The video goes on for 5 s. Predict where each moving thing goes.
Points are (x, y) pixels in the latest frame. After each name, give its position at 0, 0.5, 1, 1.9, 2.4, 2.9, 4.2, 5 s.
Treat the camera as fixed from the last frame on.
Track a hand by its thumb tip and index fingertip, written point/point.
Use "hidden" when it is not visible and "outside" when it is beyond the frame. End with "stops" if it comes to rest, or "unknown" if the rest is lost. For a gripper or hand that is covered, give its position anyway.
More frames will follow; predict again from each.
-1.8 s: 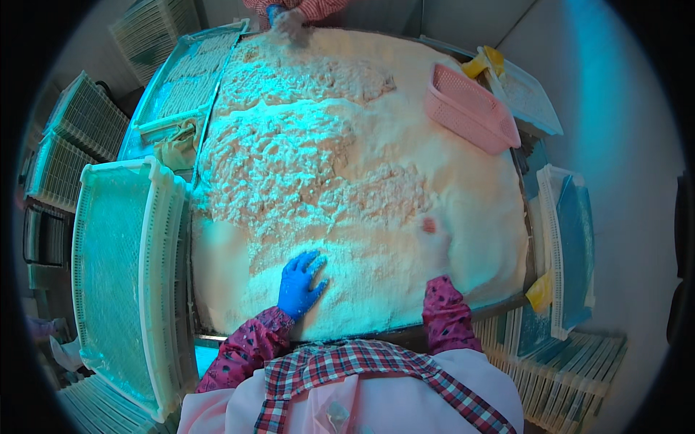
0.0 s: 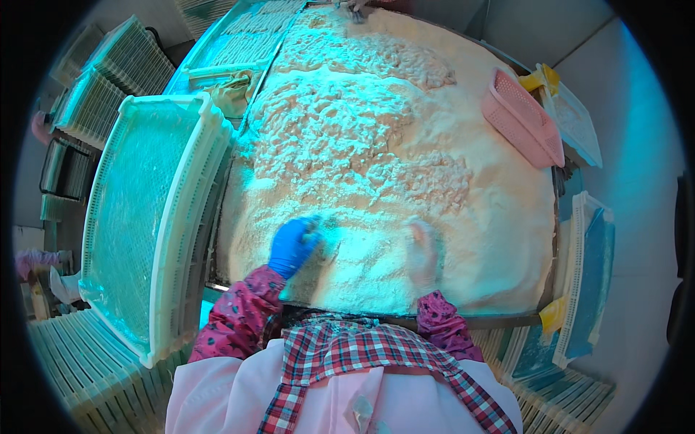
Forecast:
flour-coated food strip: hidden (333, 245) (335, 248) (340, 254) (263, 235) (152, 270) hidden hidden
flour-coated food strip: hidden hidden hidden hidden hidden hidden (344, 230) (329, 242)
left hand: (316, 240)/(319, 228) (325, 228)/(337, 220) (346, 257)/(342, 219) (327, 233)/(334, 227) (239, 222)/(260, 210) (136, 261)/(145, 249) (327, 232)/(330, 220) (300, 221)/(308, 209)
right hand: (401, 240)/(401, 230) (385, 249)/(385, 237) (341, 251)/(331, 224) (344, 244)/(357, 210) (323, 149)/(325, 134) (328, 133)/(328, 125) (367, 245)/(367, 229) (350, 253)/(350, 243)

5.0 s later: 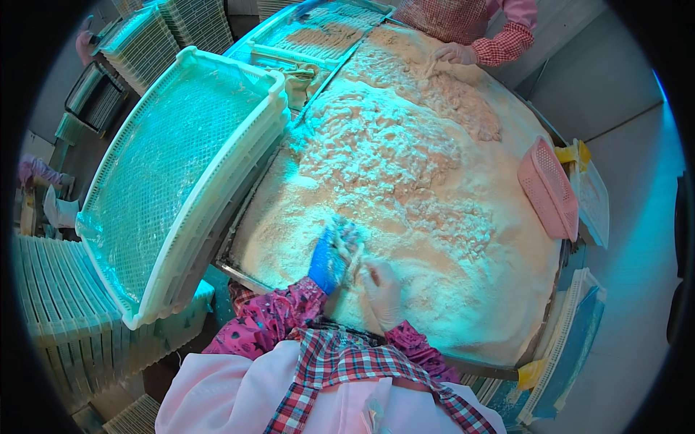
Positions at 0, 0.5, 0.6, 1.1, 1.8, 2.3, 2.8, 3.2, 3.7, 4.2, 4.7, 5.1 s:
flour-coated food strip: (350, 256) (330, 248) (327, 244) (292, 222) (222, 177) (182, 196) stops
flour-coated food strip: hidden hidden hidden hidden hidden hidden hidden (402, 188) (365, 246) hidden hidden hidden
left hand: (331, 228)/(340, 218) (307, 225)/(322, 218) (310, 225)/(325, 215) (341, 248)/(345, 219) (199, 162)/(216, 148) (162, 214)/(163, 202) (326, 259)/(333, 233) (314, 249)/(314, 229) (342, 272)/(352, 241) (334, 266)/(340, 242) (351, 246)/(364, 245) (348, 247)/(359, 232)
right hand: (370, 273)/(372, 263) (348, 259)/(349, 248) (340, 268)/(339, 255) (345, 259)/(345, 227) (394, 179)/(397, 172) (402, 179)/(405, 172) (391, 244)/(403, 227) (424, 203)/(425, 198) (377, 274)/(383, 251) (407, 272)/(416, 256) (363, 251)/(366, 226) (348, 259)/(358, 220)

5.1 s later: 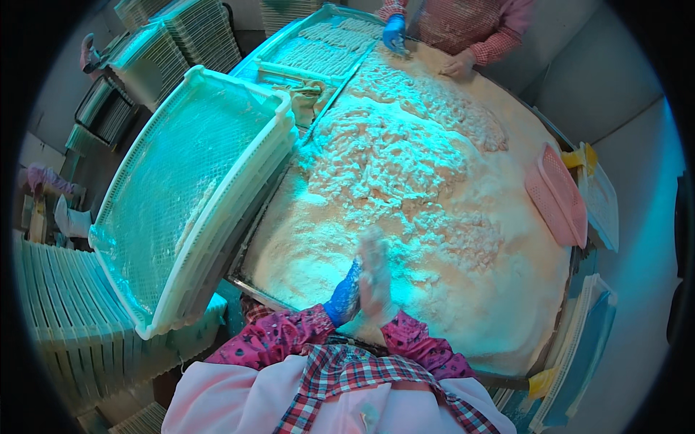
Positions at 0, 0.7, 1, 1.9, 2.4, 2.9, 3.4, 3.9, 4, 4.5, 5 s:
flour-coated food strip: hidden (181, 197) (195, 203) stops
flour-coated food strip: hidden hidden hidden hidden (379, 257) (357, 245) (366, 264) (375, 285) (369, 283) (343, 275) (344, 273)
left hand: (356, 262)/(367, 247) (164, 196)/(177, 190) (164, 220)/(171, 211) (359, 273)/(364, 255) (358, 259)/(369, 255) (355, 251)/(360, 245) (351, 248)/(370, 246) (377, 273)/(381, 255) (366, 285)/(362, 249) (354, 255)/(361, 248) (333, 250)/(346, 246)
right hand: (355, 275)/(364, 236) (373, 196)/(369, 191) (393, 208)/(393, 200) (423, 282)/(432, 265) (397, 285)/(402, 276) (410, 286)/(416, 271) (372, 285)/(374, 271) (375, 272)/(380, 240) (362, 293)/(363, 253) (404, 269)/(410, 240) (339, 242)/(344, 209)

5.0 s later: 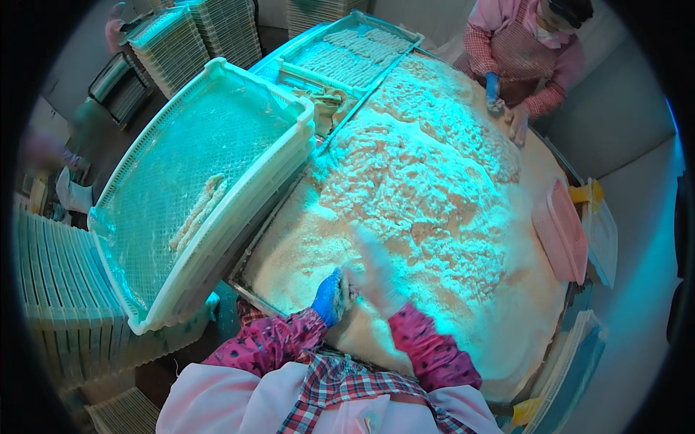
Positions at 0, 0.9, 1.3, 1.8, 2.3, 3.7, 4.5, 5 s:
flour-coated food strip: (345, 289) (274, 130) (264, 146) stops
flour-coated food strip: hidden hidden hidden (377, 223) hidden (352, 303) (190, 211) (195, 208)
left hand: (338, 265)/(351, 262) (278, 143)/(280, 125) (370, 269)/(373, 248) (332, 264)/(334, 249) (373, 306)/(390, 294) (354, 282)/(364, 268) (192, 171)/(204, 163) (360, 283)/(368, 267)
right hand: (348, 260)/(358, 228) (394, 227)/(397, 218) (394, 298)/(412, 281) (367, 264)/(371, 246) (426, 315)/(436, 302) (367, 297)/(377, 270) (375, 292)/(379, 276) (422, 318)/(426, 311)

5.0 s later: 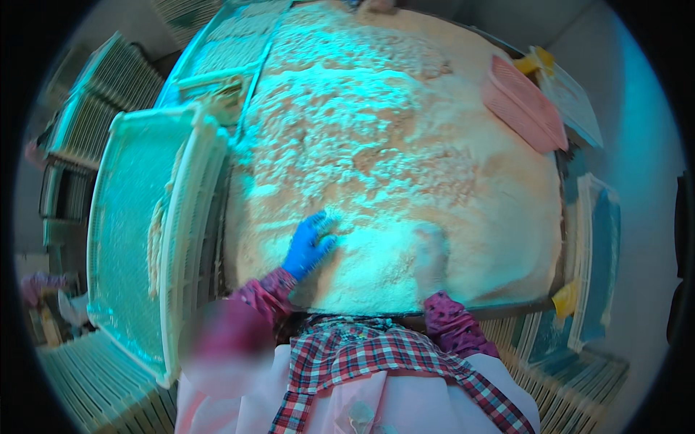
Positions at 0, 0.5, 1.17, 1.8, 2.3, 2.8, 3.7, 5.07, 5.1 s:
flour-coated food strip: hidden hidden (351, 238) (328, 236) (326, 245) (323, 253) hidden (329, 246) (330, 246)
left hand: (333, 240)/(333, 221) (283, 238)/(286, 225) (350, 253)/(348, 232) (322, 221)/(330, 212) (335, 252)/(331, 234) (316, 236)/(326, 229) (305, 253)/(309, 223) (323, 228)/(334, 225) (322, 227)/(334, 223)
right hand: (412, 247)/(414, 238) (398, 245)/(398, 234) (404, 235)/(402, 219) (407, 198)/(408, 185) (388, 232)/(391, 221) (397, 224)/(395, 211) (312, 257)/(304, 220) (406, 234)/(405, 223) (399, 232)/(399, 221)

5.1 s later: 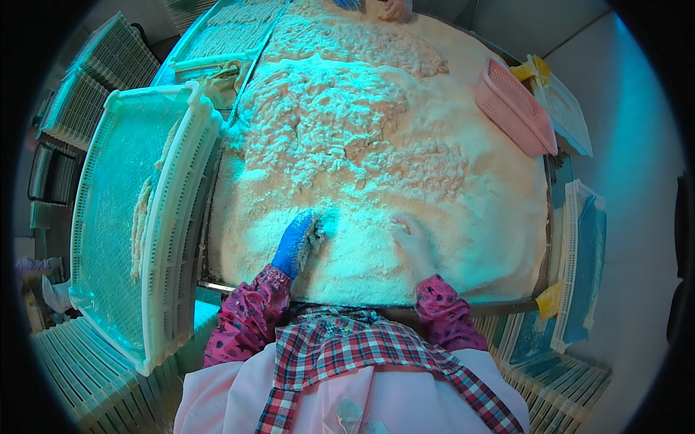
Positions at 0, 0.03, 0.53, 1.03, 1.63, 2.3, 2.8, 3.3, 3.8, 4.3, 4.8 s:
flour-coated food strip: (315, 235) (316, 235) (323, 219) hidden hidden hidden (341, 233) (342, 235) (296, 259) (142, 305) hidden
left hand: (309, 217)/(320, 215) (309, 215)/(320, 213) (306, 202)/(319, 183) (351, 225)/(349, 192) (324, 215)/(343, 191) (318, 213)/(336, 188) (343, 229)/(344, 201) (332, 260)/(339, 212) (273, 241)/(295, 230) (115, 292)/(139, 280) (288, 269)/(278, 217)
right hand: (392, 226)/(392, 215) (385, 224)/(386, 213) (324, 242)/(323, 213) (339, 234)/(341, 195) (328, 229)/(343, 189) (335, 235)/(351, 190) (353, 261)/(366, 212) (334, 277)/(354, 217) (405, 156)/(412, 142) (452, 155)/(452, 150) (392, 244)/(400, 214)

